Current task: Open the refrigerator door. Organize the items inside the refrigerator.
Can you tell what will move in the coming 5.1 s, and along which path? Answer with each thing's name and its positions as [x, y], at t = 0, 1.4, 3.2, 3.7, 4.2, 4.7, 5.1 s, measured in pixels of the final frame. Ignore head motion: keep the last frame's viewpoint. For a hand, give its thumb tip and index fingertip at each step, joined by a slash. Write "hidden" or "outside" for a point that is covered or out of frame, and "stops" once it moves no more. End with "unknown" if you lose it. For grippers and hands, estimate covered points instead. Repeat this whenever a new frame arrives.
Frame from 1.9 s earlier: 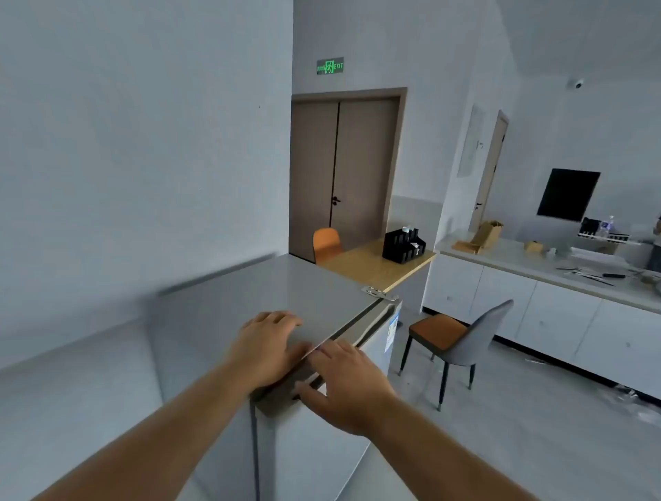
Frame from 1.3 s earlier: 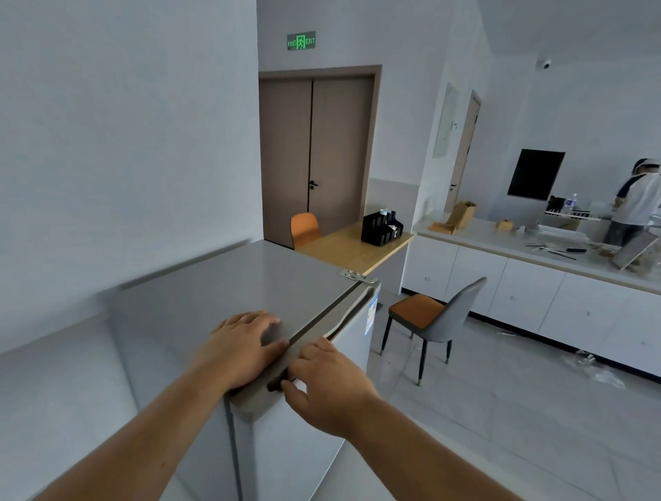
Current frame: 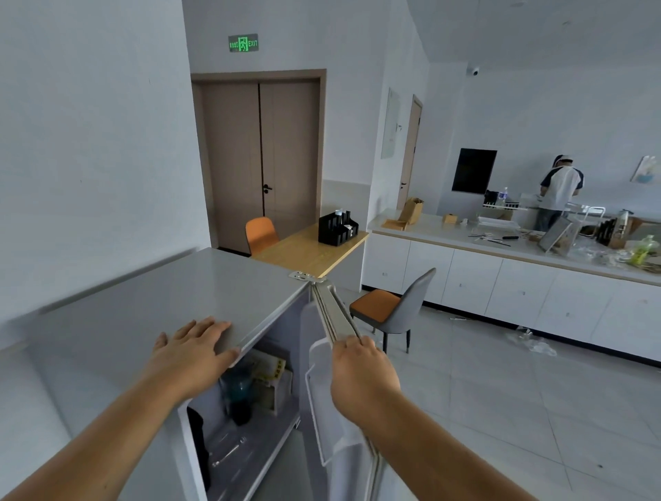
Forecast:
mini refrigerator door: [341, 403] [407, 391] [340, 348] stops
white and yellow milk carton: [268, 379] [268, 379] [266, 367] [269, 363] [264, 360] stops
left hand: [237, 340]/[226, 314] [237, 348]/[227, 322] [269, 391]/[266, 393] [272, 384]/[268, 390] [272, 386]/[271, 385] [221, 382]/[217, 384] [226, 381]/[221, 382]
right hand: [349, 373]/[343, 349] [409, 353]/[412, 316] [270, 376]/[276, 371] [282, 375]/[288, 379] [276, 365]/[278, 366] [252, 365]/[250, 361] [256, 369]/[249, 367]

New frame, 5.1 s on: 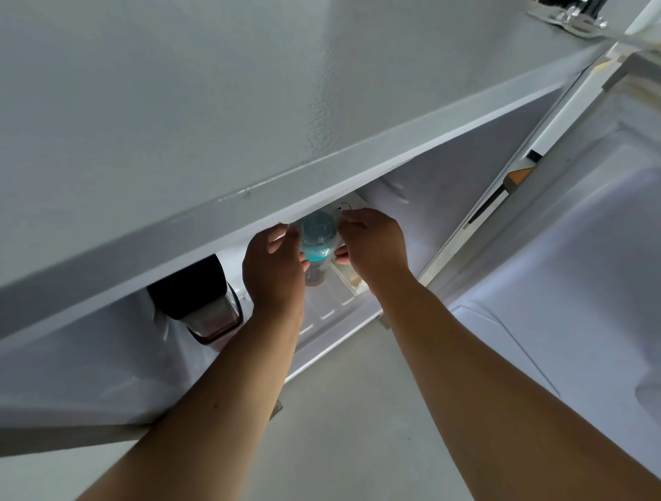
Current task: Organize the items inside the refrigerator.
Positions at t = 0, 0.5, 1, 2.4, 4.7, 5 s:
clear plastic cup: [316, 233] [344, 294] [330, 311] [328, 308] [305, 305] [305, 305]
clear plastic cup: [272, 301] [272, 301] [272, 301] [320, 294] hidden hidden
container with dark brown lid: [194, 294] [194, 294] [194, 294] [194, 294] [256, 271] [255, 284]
left hand: [291, 228]/[286, 226] [321, 297]/[314, 295] [311, 314]/[302, 311] [341, 293]/[304, 284] [274, 284]/[299, 283] [273, 303]/[292, 303]
right hand: [347, 229]/[337, 220] [370, 284]/[369, 273] [350, 307]/[354, 297] [340, 302]/[346, 287] [280, 256]/[288, 277] [283, 271]/[281, 289]

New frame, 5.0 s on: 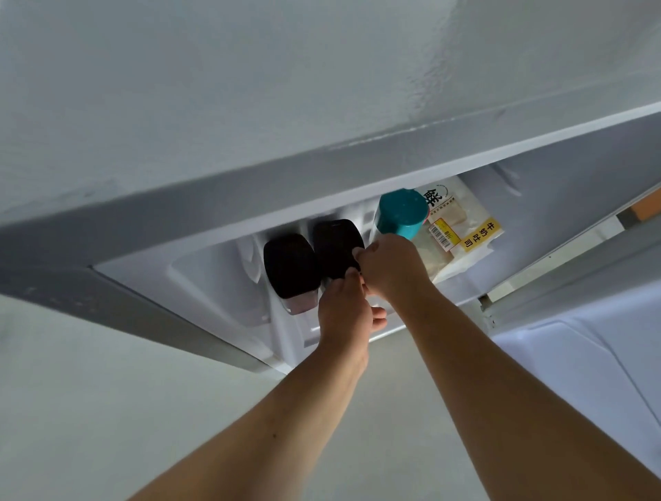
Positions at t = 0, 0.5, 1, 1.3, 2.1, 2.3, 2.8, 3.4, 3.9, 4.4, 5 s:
clear plastic cup: [420, 275] [420, 275] [420, 275] [420, 275] [420, 275] [420, 275] [420, 275] [442, 282] [439, 311] [494, 457] outside
clear plastic cup: hidden [418, 268] [418, 268] [418, 268] [418, 268] [418, 268] [418, 268] [434, 275] [433, 301] [482, 421] outside
container with dark brown lid: [339, 250] [335, 250] [355, 245] [357, 243] [360, 254] stops
container with dark brown lid: [292, 271] [292, 271] [292, 271] [292, 271] [309, 263] [313, 262] [316, 272] stops
left hand: [350, 272]/[369, 277] [359, 306]/[329, 283] [375, 310]/[341, 267] [372, 313]/[347, 274] [339, 309]/[308, 274] [341, 303]/[319, 273] [371, 305]/[365, 295] [410, 263]/[393, 271] [412, 279]/[396, 289] [447, 362]/[424, 361] outside/[394, 486]
right hand: [365, 243]/[360, 261] [351, 286]/[339, 259] [366, 292]/[347, 252] [365, 291]/[350, 251] [322, 295]/[304, 265] [327, 293]/[307, 266] [457, 291]/[456, 288] [429, 258]/[423, 285] [437, 278]/[432, 292] [481, 373]/[474, 365] outside/[453, 482]

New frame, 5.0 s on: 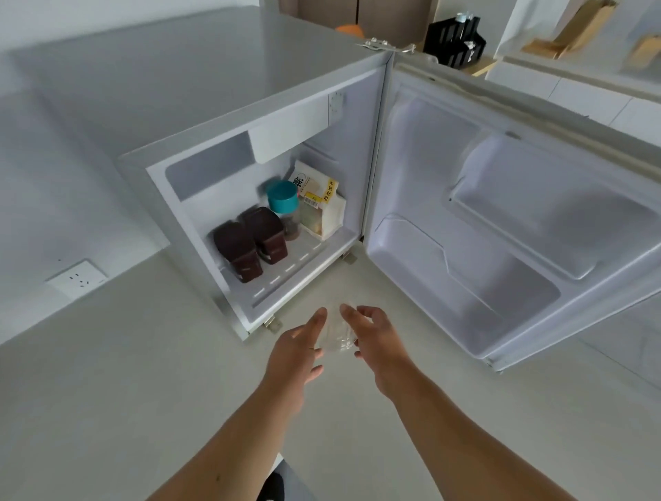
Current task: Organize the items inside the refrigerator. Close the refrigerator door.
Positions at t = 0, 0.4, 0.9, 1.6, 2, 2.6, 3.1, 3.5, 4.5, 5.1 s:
mini refrigerator door: [501, 212] [501, 212] [501, 212] [501, 212] [501, 212] [501, 212] [501, 212] [501, 212] [462, 256] [352, 242]
clear plastic cup: [335, 335] [297, 325] [237, 357] [182, 342] [192, 342] [193, 341] [193, 341] hidden hidden hidden
clear plastic cup: [335, 329] [300, 320] [241, 352] [185, 336] [193, 337] [192, 336] [192, 336] hidden hidden hidden
left hand: [323, 306]/[319, 320] [293, 302]/[291, 310] [237, 338]/[240, 348] [172, 333]/[183, 338] [181, 330]/[193, 341] [212, 342]/[204, 361] [310, 237]/[303, 213] [328, 109]/[312, 45] [274, 124]/[265, 62] [268, 73]/[265, 71]
right hand: [344, 305]/[351, 309] [314, 304]/[327, 309] [252, 338]/[272, 342] [196, 334]/[217, 336] [199, 334]/[221, 339] [239, 325]/[249, 334] [311, 225]/[336, 212] [396, 96]/[445, 40] [551, 196]/[563, 147] [285, 178]/[308, 142]

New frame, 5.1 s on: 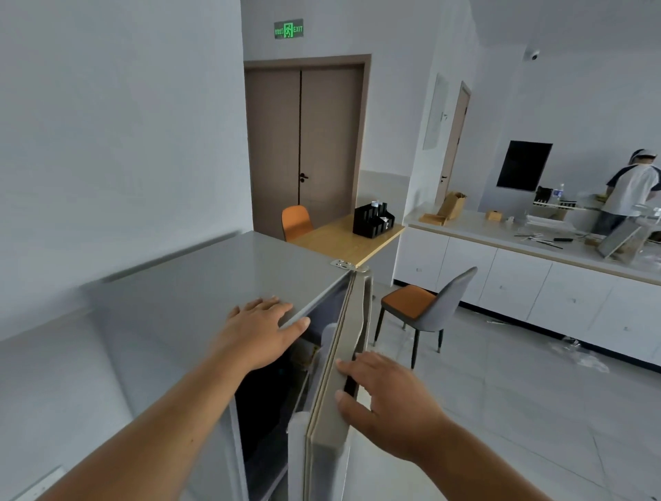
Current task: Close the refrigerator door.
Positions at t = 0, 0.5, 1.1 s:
mini refrigerator door: [336, 398] [305, 399] [306, 403]
right hand: [337, 389]/[335, 356] [278, 370]/[282, 357] [272, 364]/[278, 355]

